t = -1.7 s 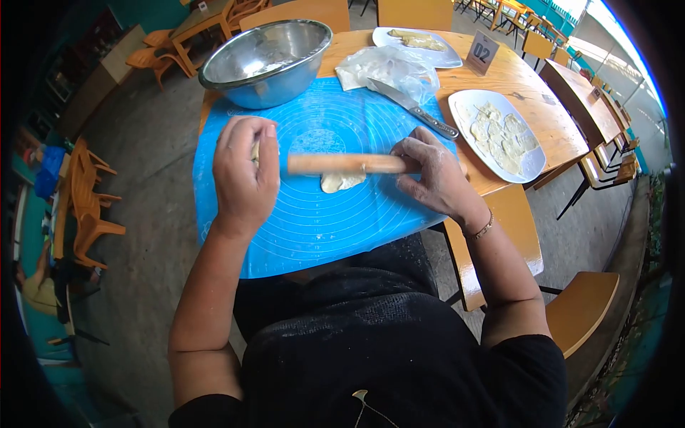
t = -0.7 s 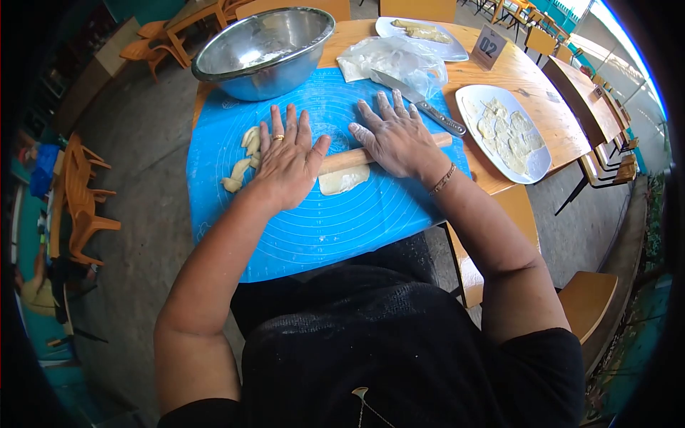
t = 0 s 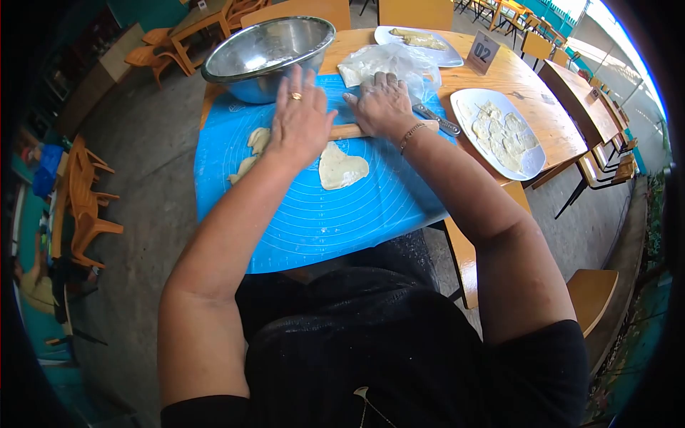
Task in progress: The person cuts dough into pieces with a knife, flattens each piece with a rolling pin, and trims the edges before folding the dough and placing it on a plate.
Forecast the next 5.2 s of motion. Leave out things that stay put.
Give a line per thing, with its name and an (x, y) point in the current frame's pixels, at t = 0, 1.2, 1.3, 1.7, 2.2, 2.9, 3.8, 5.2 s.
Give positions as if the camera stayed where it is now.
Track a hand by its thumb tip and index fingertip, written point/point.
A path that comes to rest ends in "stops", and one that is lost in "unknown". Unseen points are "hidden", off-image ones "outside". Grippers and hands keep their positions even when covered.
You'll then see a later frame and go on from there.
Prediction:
wooden rolling pin: (355, 131) (356, 173) (356, 181) (358, 211) (326, 187) (341, 170) (355, 198) (320, 158)
left hand: (330, 105)/(315, 77) (339, 176)/(319, 138) (339, 198)/(316, 153) (317, 246)/(318, 202) (284, 211)/(290, 190) (325, 172)/(295, 135) (347, 224)/(322, 177) (299, 164)/(272, 120)
right hand: (346, 98)/(363, 87) (354, 152)/(374, 111) (356, 164)/(376, 120) (368, 220)/(385, 164) (375, 172)/(364, 155) (329, 131)/(348, 92) (370, 169)/(385, 128) (316, 112)/(327, 82)

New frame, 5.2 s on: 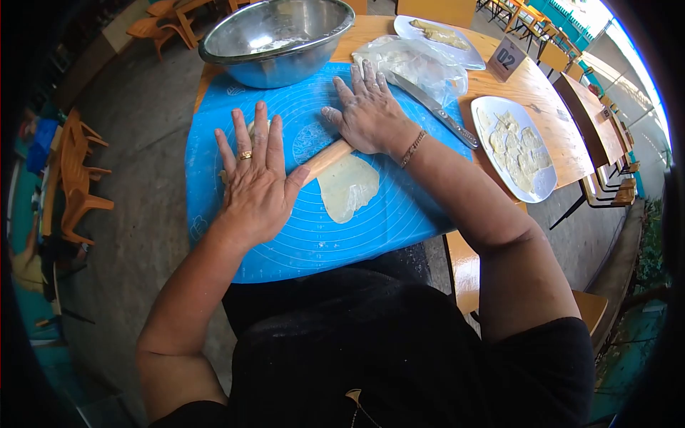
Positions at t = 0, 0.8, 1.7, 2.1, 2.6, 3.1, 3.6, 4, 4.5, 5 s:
wooden rolling pin: (325, 158) (313, 147) (336, 197) (346, 234) (350, 263) (425, 118) (408, 125) (371, 196) (390, 180) (408, 164)
left hand: (302, 165)/(274, 112) (296, 179)/(283, 167) (341, 245)/(307, 183) (319, 283)/(318, 243) (323, 148)/(315, 135) (325, 142)/(319, 138) (292, 112)/(286, 105) (357, 154)/(341, 121) (394, 121)/(379, 92) (431, 107)/(416, 103)
right hand: (325, 105)/(340, 71) (332, 72)/(344, 84) (367, 171)/(393, 127) (385, 231)/(403, 182) (437, 249)/(431, 240) (466, 168)/(471, 160) (455, 176)/(459, 168) (426, 234)/(430, 214) (424, 222)/(435, 194) (438, 196)/(443, 175)

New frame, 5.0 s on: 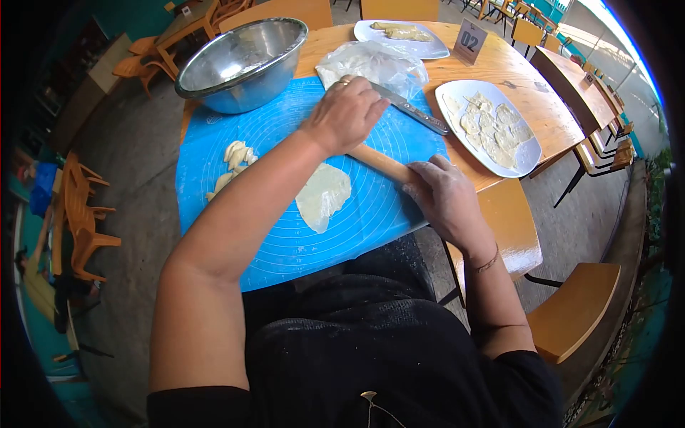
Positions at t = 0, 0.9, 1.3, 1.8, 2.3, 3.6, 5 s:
wooden rolling pin: (375, 159) (324, 182) (326, 161) (318, 197) (317, 220) (353, 120) (352, 114)
kitchen knife: (401, 103) (401, 103) (401, 103) (401, 103) (401, 103) (401, 103) (352, 175)
left hand: (387, 101)/(375, 101) (313, 200)/(284, 153) (300, 154)/(275, 121) (310, 242)/(281, 185) (310, 280)/(285, 220) (294, 221)/(286, 192) (315, 208)/(292, 152)
right hand: (408, 185)/(410, 165) (347, 165)/(353, 124) (334, 128)/(345, 95) (345, 193)/(365, 141) (346, 220)/(359, 164) (392, 146)/(393, 141) (374, 176)/(365, 166)

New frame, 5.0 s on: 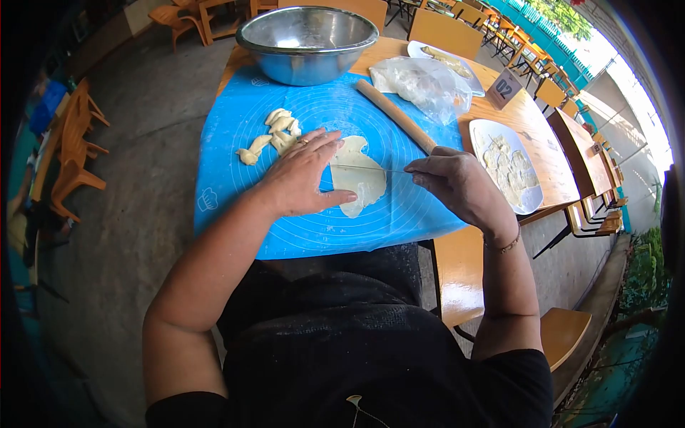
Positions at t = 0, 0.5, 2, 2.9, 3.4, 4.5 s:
kitchen knife: (398, 171) (394, 173) (412, 148) (413, 144) stops
thin cut half of dough: hidden hidden (353, 156) (384, 159) (457, 179) (528, 153)
left hand: (347, 194)/(339, 136) (347, 195)/(337, 136) (342, 142)/(329, 136) (401, 131)/(393, 132) (424, 136)/(413, 131) (339, 136)/(336, 135)
right hand: (420, 177)/(413, 167) (408, 176)/(403, 170) (425, 157)/(425, 157) (411, 151)/(382, 132) (466, 155)/(453, 162) (530, 138)/(525, 143)

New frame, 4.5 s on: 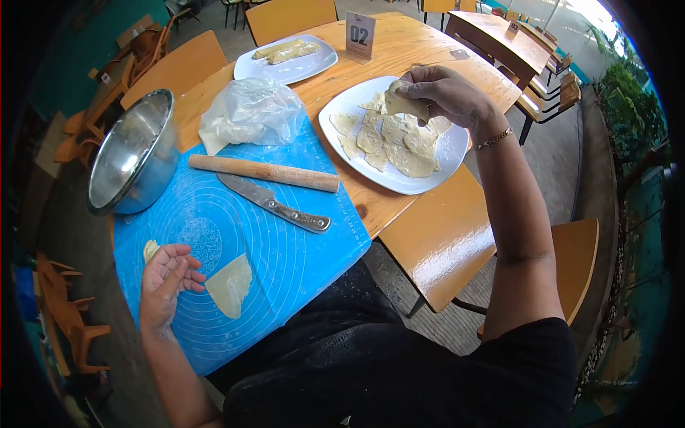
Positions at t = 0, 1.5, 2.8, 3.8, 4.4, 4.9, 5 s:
left hand: (182, 255)/(187, 245) (190, 279)/(187, 269) (169, 268)/(168, 258) (219, 281)/(215, 273) (229, 311)/(212, 296) (215, 292)/(206, 293) (215, 295)/(209, 300)
right hand: (398, 83)/(397, 91) (231, 266)/(221, 255) (214, 292)/(212, 282) (232, 285)/(222, 273) (275, 269)/(267, 256) (246, 265)/(239, 253) (243, 269)/(239, 257)

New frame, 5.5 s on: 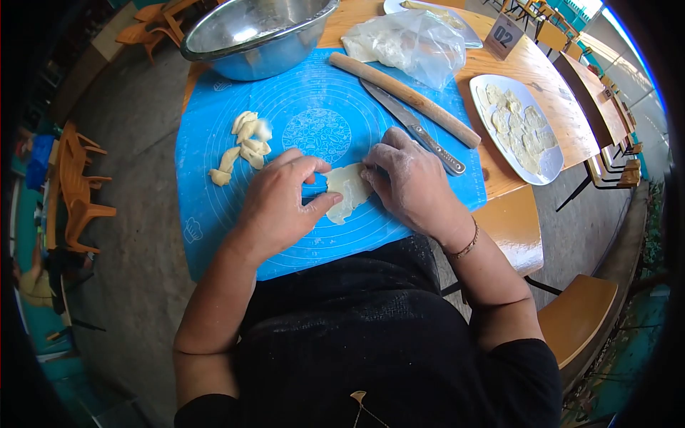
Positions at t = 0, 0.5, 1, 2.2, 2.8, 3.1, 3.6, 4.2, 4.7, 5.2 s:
flattened dough sheet: (348, 190) (348, 190) (350, 191) (318, 211) (322, 194) (324, 186) hidden hidden hidden hidden
left hand: (325, 187)/(321, 166) (331, 184)/(336, 156) (334, 177)/(335, 154) (281, 216)/(275, 174) (302, 234)/(287, 179) unknown
right hand: (370, 168)/(375, 163) (366, 165)/(369, 166) (377, 155)/(379, 150) (316, 230)/(330, 164) (310, 234)/(304, 185) (352, 245)/(337, 200) (313, 199)/(317, 140) (335, 169)/(336, 129) (375, 180)/(366, 174) (381, 177)/(370, 173)

